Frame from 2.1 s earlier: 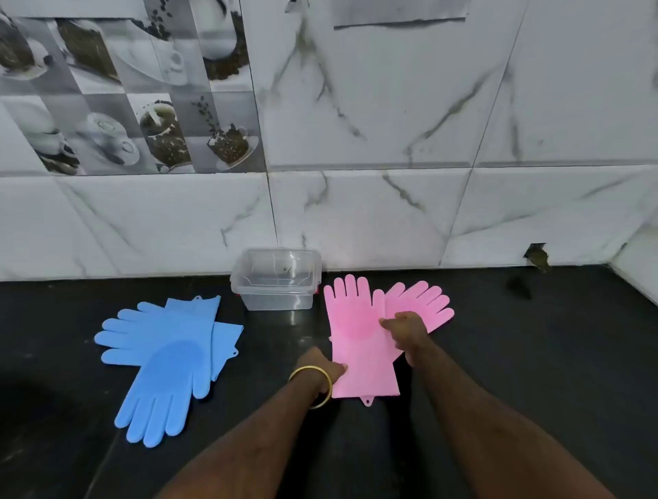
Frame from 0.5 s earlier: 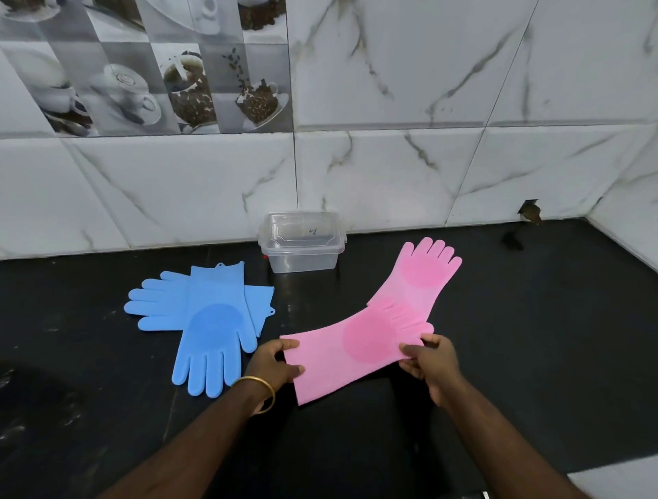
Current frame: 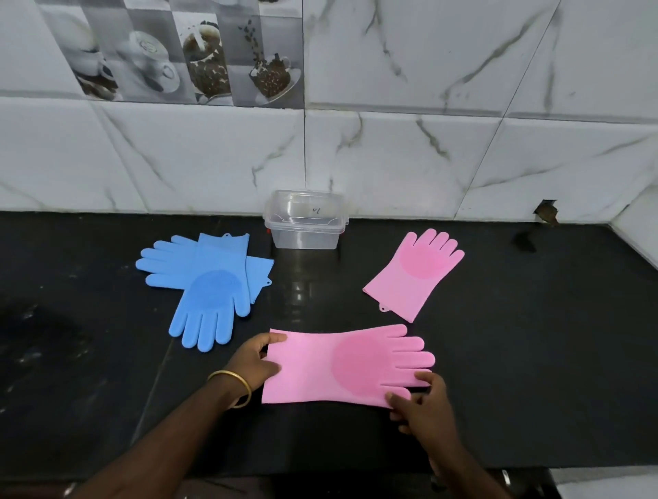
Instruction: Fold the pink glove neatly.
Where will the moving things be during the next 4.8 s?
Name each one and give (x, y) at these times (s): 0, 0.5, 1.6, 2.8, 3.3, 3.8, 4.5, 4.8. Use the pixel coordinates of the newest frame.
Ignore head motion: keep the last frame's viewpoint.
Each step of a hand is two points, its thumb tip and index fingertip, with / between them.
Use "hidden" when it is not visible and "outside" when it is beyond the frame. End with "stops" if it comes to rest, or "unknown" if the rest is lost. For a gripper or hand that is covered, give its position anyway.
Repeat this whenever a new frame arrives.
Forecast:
pink silicone glove: (413, 275) (413, 275) (413, 275) (392, 276) (366, 302) (354, 304) (348, 371) (347, 369)
left hand: (276, 369)/(287, 338) (313, 367)/(305, 330) (333, 376)/(325, 332) (374, 273)/(372, 271) (322, 285)/(322, 284) (293, 287)/(290, 289) (263, 384)/(281, 372) (269, 389)/(284, 375)
right hand: (390, 394)/(414, 376) (388, 372)/(394, 344) (348, 370)/(359, 332) (427, 239)/(431, 241) (416, 270)/(412, 274) (407, 295)/(404, 290) (429, 371)/(416, 366) (431, 368)/(423, 359)

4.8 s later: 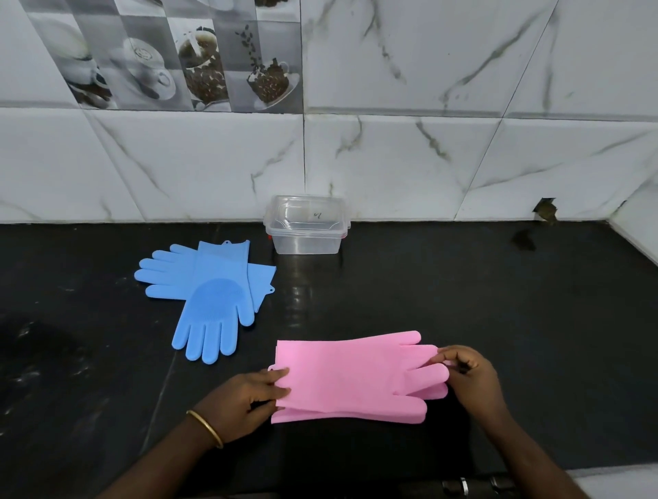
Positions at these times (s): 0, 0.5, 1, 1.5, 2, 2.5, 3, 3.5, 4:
pink silicone glove: (355, 376) (360, 380) (362, 381) (363, 383) (362, 387) (363, 390) (355, 384) (353, 375) (352, 375)
left hand: (279, 401)/(293, 385) (287, 428)/(287, 417) (280, 410)/(285, 412) (285, 402)/(292, 398) (283, 425)/(286, 419) (297, 425)/(285, 430) (278, 354)/(276, 353) (283, 337)/(277, 343) (288, 381)/(279, 359)
right hand: (442, 372)/(433, 364) (432, 384)/(438, 370) (394, 416)/(383, 406) (399, 408)/(389, 407) (395, 422)/(384, 411) (398, 396)/(398, 386) (404, 345)/(406, 331) stops

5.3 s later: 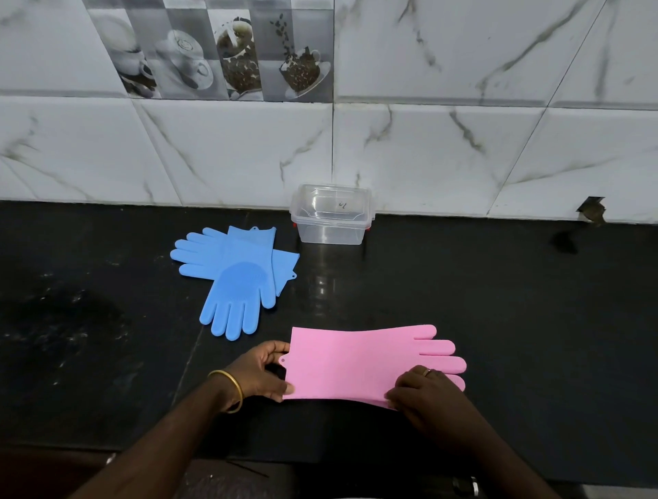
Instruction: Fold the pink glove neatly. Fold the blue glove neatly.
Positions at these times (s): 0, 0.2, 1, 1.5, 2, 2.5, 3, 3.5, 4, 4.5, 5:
pink silicone glove: (368, 364) (368, 365) (365, 367) (374, 357) (399, 356) (408, 368) (416, 375) (480, 301) (437, 321) (442, 325) (454, 327)
left hand: (292, 398)/(296, 355) (293, 396)/(294, 351) (320, 403)/(323, 359) (306, 391)/(320, 379) (346, 355)/(331, 317) (388, 361)/(378, 356) (400, 366)/(393, 349) (494, 318)/(504, 303) (459, 370)/(474, 347) (472, 364)/(480, 338) (383, 332)/(389, 306)
right hand: (396, 411)/(388, 404) (387, 409)/(382, 398) (373, 380)/(379, 333) (320, 408)/(334, 349) (389, 363)/(387, 358) (408, 380)/(414, 366) (429, 388)/(454, 392) (568, 263)/(481, 277) (474, 320)/(467, 320) (481, 327)/(489, 320) (474, 312)/(488, 309)

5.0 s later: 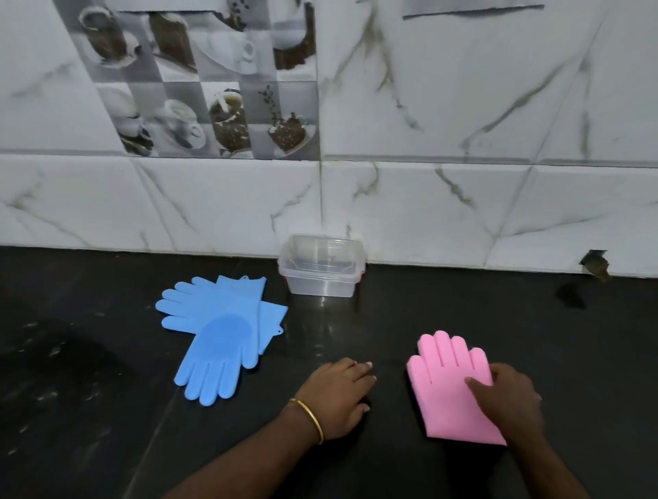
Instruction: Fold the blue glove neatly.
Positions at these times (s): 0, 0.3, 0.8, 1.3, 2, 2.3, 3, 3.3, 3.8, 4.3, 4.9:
blue silicone glove: (224, 337) (224, 337) (244, 337) (261, 350) (342, 417) (336, 423) (362, 436) stops
blue silicone glove: (195, 306) (195, 306) (195, 306) (195, 306) (195, 306) (195, 306) (229, 316) (233, 321) (195, 287) (266, 314) (311, 413)
left hand: (367, 405)/(376, 373) (260, 358)/(264, 335) (206, 335)/(191, 332) (205, 348)/(207, 340) (263, 385)/(275, 367) (278, 382)/(283, 357) (211, 338)/(207, 326) (200, 330)/(197, 328) (208, 313)/(240, 316) (156, 325)/(186, 326) (178, 404)/(242, 373)
right hand: (470, 381)/(486, 377) (330, 333)/(350, 321) (236, 291)/(244, 296) (229, 289)/(232, 287) (360, 418)/(363, 415) (379, 448)/(397, 442) (259, 319)/(274, 302) (250, 319)/(281, 310) (191, 258)/(184, 258) (297, 302)/(294, 299) (371, 416)/(375, 384)

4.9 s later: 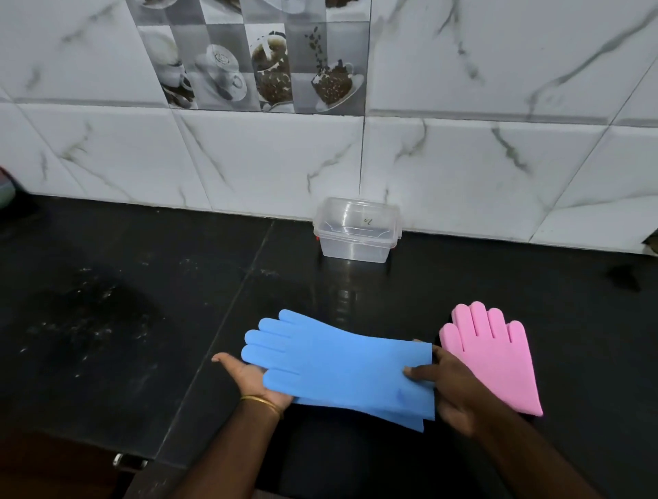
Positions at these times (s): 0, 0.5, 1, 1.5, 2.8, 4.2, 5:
blue silicone glove: (339, 367) (338, 367) (343, 371) (346, 372) (330, 360) (305, 358) (299, 356)
left hand: (219, 346)/(277, 323) (226, 307)/(290, 313) (273, 300)/(285, 326) (270, 347)/(267, 329) (383, 427)/(373, 383) (298, 350)/(275, 319) (300, 344)/(294, 347)
right hand: (402, 374)/(407, 345) (403, 375)/(410, 350) (410, 381)/(425, 357) (417, 382)/(420, 360) (394, 362)/(403, 363) (312, 388)/(321, 394) (300, 398)/(313, 382)

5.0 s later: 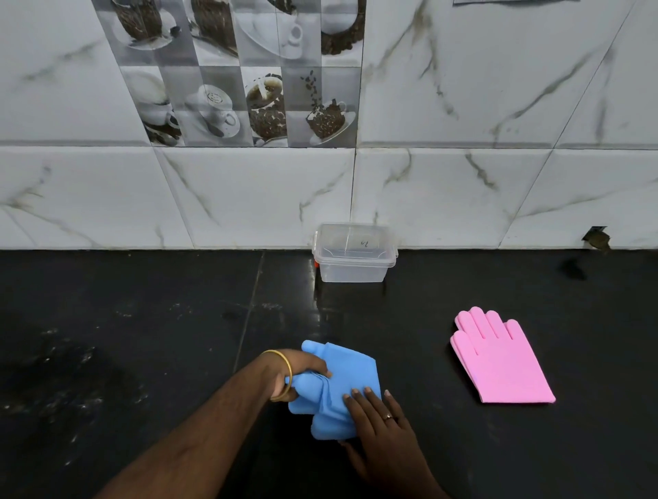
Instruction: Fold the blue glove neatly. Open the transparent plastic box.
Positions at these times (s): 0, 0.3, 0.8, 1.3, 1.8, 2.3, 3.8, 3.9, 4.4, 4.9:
blue silicone glove: (337, 389) (330, 384) (314, 338) (281, 356) (264, 367) (272, 365) stops
transparent plastic box: (355, 258) (355, 258) (355, 258) (355, 258) (355, 258) (355, 258) (384, 336) (386, 343) (392, 358) (401, 363)
transparent plastic box lid: (355, 244) (355, 244) (355, 244) (355, 244) (355, 244) (355, 244) (384, 325) (386, 333) (391, 346) (408, 338)
left hand: (333, 376)/(322, 380) (323, 371)/(321, 379) (246, 303)/(298, 341) (279, 361)/(269, 342) (251, 373)/(245, 355) (299, 301)/(279, 290) (341, 326)/(332, 317) (341, 334)/(331, 324) (344, 346)/(335, 338) (362, 324)/(346, 329)
right hand: (348, 432)/(351, 413) (361, 418)/(344, 397) (333, 317)/(331, 311) (307, 355)/(309, 355) (296, 366)/(299, 370) (365, 328)/(361, 331) (431, 323)/(431, 308) (433, 330)/(434, 315) (440, 344)/(441, 328) (453, 328)/(458, 316)

